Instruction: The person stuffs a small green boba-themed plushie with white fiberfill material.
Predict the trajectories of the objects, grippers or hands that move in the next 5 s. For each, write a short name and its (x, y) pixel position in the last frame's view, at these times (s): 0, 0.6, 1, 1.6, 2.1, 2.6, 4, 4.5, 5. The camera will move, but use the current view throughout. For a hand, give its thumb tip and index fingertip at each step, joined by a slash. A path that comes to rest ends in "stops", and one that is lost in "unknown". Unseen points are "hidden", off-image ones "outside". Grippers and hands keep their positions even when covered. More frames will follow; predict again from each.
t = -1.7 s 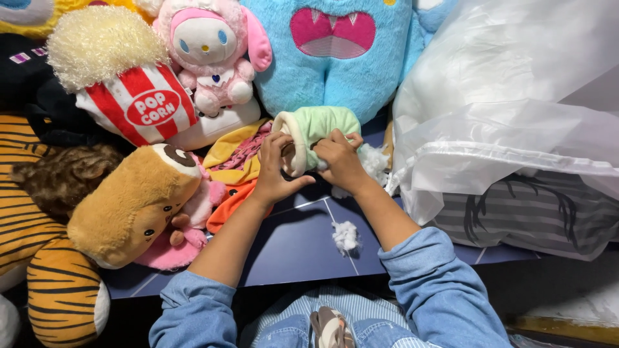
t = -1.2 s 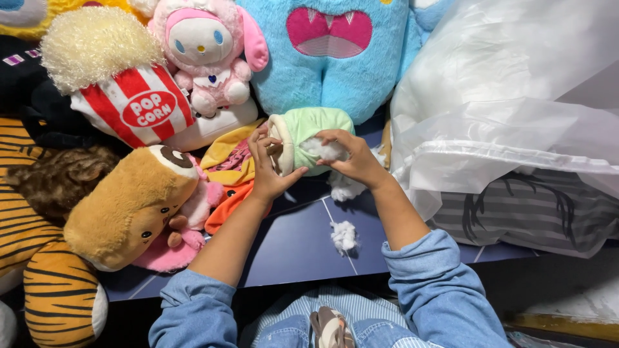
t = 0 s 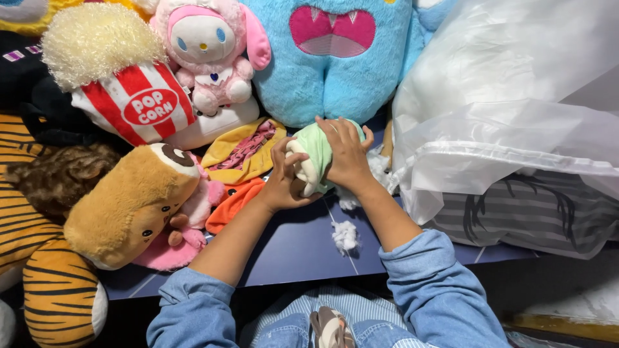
green boba plushie: (322, 153) (311, 140) (293, 129) (318, 151) (303, 142) (309, 149) stops
large wad of white fiberfill: (369, 176) (369, 176) (369, 176) (367, 141) (328, 151) (334, 150) (308, 153) (312, 164) (328, 166)
left hand: (321, 192)/(295, 182) (309, 176)/(293, 159) (307, 168)/(289, 167) (324, 183)/(295, 148) (302, 165)/(270, 130) (303, 163)/(282, 146) (301, 160)/(284, 159) (284, 156)/(279, 155) (308, 169)/(298, 171)
right hand: (316, 165)/(317, 119) (326, 167)/(327, 114) (349, 202)/(343, 142) (349, 138)/(371, 111) (304, 166)/(313, 128) (317, 138)/(325, 126) (304, 152)/(303, 129) (305, 162)/(306, 151) (313, 152)/(324, 111)

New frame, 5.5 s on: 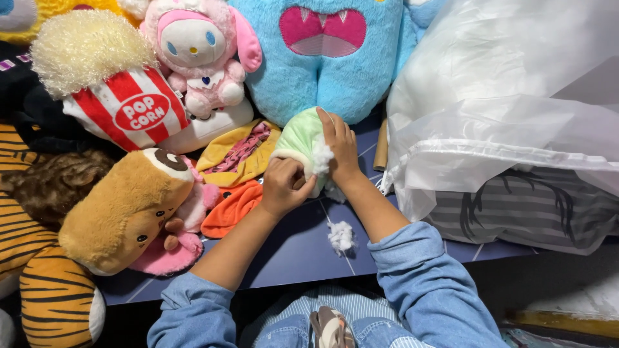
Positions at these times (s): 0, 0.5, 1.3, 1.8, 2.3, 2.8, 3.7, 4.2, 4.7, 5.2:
large wad of white fiberfill: (322, 159) (309, 158) (309, 166) (319, 156) (315, 153) (303, 154) (316, 160) (313, 160) (316, 161) (320, 163)
left hand: (316, 174)/(303, 176) (299, 163)/(279, 125) (300, 170)/(283, 129) (307, 173)/(303, 131) (304, 165)/(289, 138) (298, 163)/(280, 133) (303, 174)/(305, 137) (300, 170)/(298, 134) (305, 177)/(309, 139) (307, 176)/(310, 140)
right hand: (318, 131)/(316, 106) (299, 156)/(304, 123) (308, 166)/(310, 157) (334, 144)/(321, 110) (307, 160)/(314, 124) (316, 157)/(311, 145) (316, 144)/(322, 108) (322, 155)/(334, 100) (311, 154)/(328, 109) (319, 178)/(328, 106)

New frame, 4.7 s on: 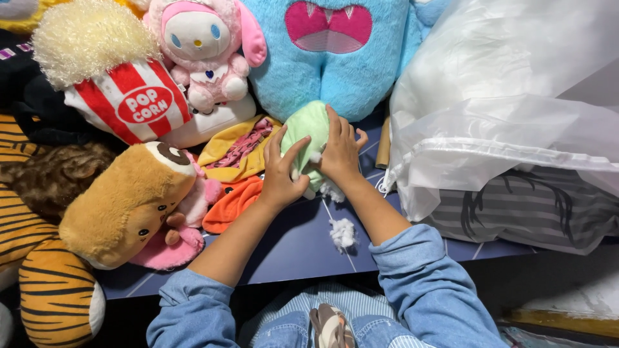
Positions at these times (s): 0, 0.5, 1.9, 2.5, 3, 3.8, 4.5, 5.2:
green boba plushie: (309, 143) (311, 143) (296, 144) (306, 145) (290, 136) (274, 129) stops
loose tuft of white fiberfill: (332, 190) (332, 190) (332, 190) (332, 190) (332, 190) (309, 137) (316, 141) (317, 136)
left hand: (305, 174)/(310, 136) (307, 173)/(311, 137) (289, 150)/(272, 127) (316, 172)/(289, 129) (296, 154)/(268, 126) (282, 152)/(261, 135) (287, 156)/(261, 133) (294, 160)/(251, 130)
right hand: (311, 152)/(329, 106) (320, 175)/(329, 103) (315, 163)/(316, 107) (313, 135)/(335, 113) (341, 187)/(332, 143) (311, 146)/(304, 139) (319, 153)/(308, 147) (318, 140)/(319, 125)

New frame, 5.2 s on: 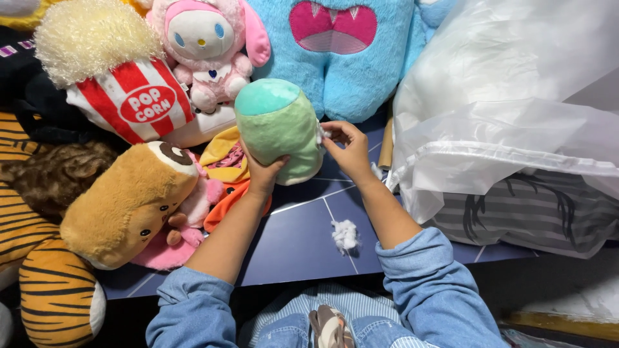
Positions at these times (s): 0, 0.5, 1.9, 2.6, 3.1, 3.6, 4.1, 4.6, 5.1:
green boba plushie: (279, 130) (288, 134) (290, 134) (287, 132) (289, 131) (276, 124) (281, 128) (287, 133) (290, 136)
small ball of white fiberfill: (344, 234) (344, 234) (344, 234) (344, 234) (344, 234) (344, 234) (350, 194) (356, 156) (321, 156)
left hand: (295, 160)/(253, 129) (300, 163)/(259, 128) (281, 163)/(267, 129) (311, 177)/(287, 139) (301, 158)/(273, 129) (283, 140)/(246, 119) (291, 144)/(252, 119) (289, 153)/(263, 126) (280, 149)/(272, 129)
right hand: (320, 140)/(320, 125) (320, 142)/(322, 136) (321, 154)/(321, 151) (310, 172)/(307, 149) (315, 155)/(315, 134) (335, 214)/(325, 194) (378, 186)/(360, 162) (357, 162)/(347, 151) (321, 158)/(318, 148)

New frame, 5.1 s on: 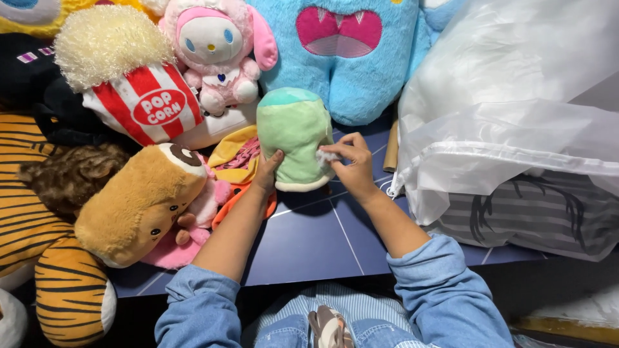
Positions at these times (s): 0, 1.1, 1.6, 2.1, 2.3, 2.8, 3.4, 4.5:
green boba plushie: (295, 137) (322, 164) (319, 159) (324, 170) (326, 170) (317, 146) (320, 155) (319, 156)
left hand: (285, 150)/(277, 131) (313, 195)/(313, 167) (302, 170)/(285, 125) (330, 172)/(309, 119) (335, 169)/(310, 127) (300, 180)/(285, 125) (329, 194)/(313, 134) (319, 155)/(315, 151)
right hand: (326, 158)/(323, 149) (330, 149)/(339, 123) (330, 168)/(340, 113) (324, 145)/(339, 138) (319, 153)/(338, 129) (335, 153)/(336, 113) (331, 150)/(336, 132) (346, 162)/(337, 135)

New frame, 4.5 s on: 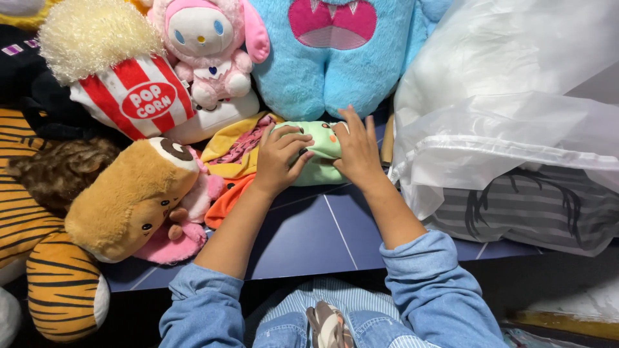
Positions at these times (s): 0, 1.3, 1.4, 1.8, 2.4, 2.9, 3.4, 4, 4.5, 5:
green boba plushie: (315, 152) (311, 155) (310, 155) (310, 155) (306, 155) (305, 155) (305, 154) (307, 140) (308, 145) (306, 146)
left hand: (316, 151)/(312, 147) (316, 155)/(307, 155) (313, 151)/(306, 151) (310, 161)/(309, 140) (301, 151)/(299, 137) (288, 144)/(302, 144) (312, 155)/(307, 145) (299, 150)/(291, 126) (305, 155)/(293, 122) (303, 162)/(291, 126)
right hand: (343, 158)/(334, 131) (335, 142)/(326, 138) (333, 138)/(325, 136) (322, 160)/(314, 132) (319, 137)/(308, 130) (313, 151)/(308, 133) (321, 138)/(310, 131) (313, 159)/(314, 132) (315, 170)/(311, 151) (311, 175)/(317, 159)

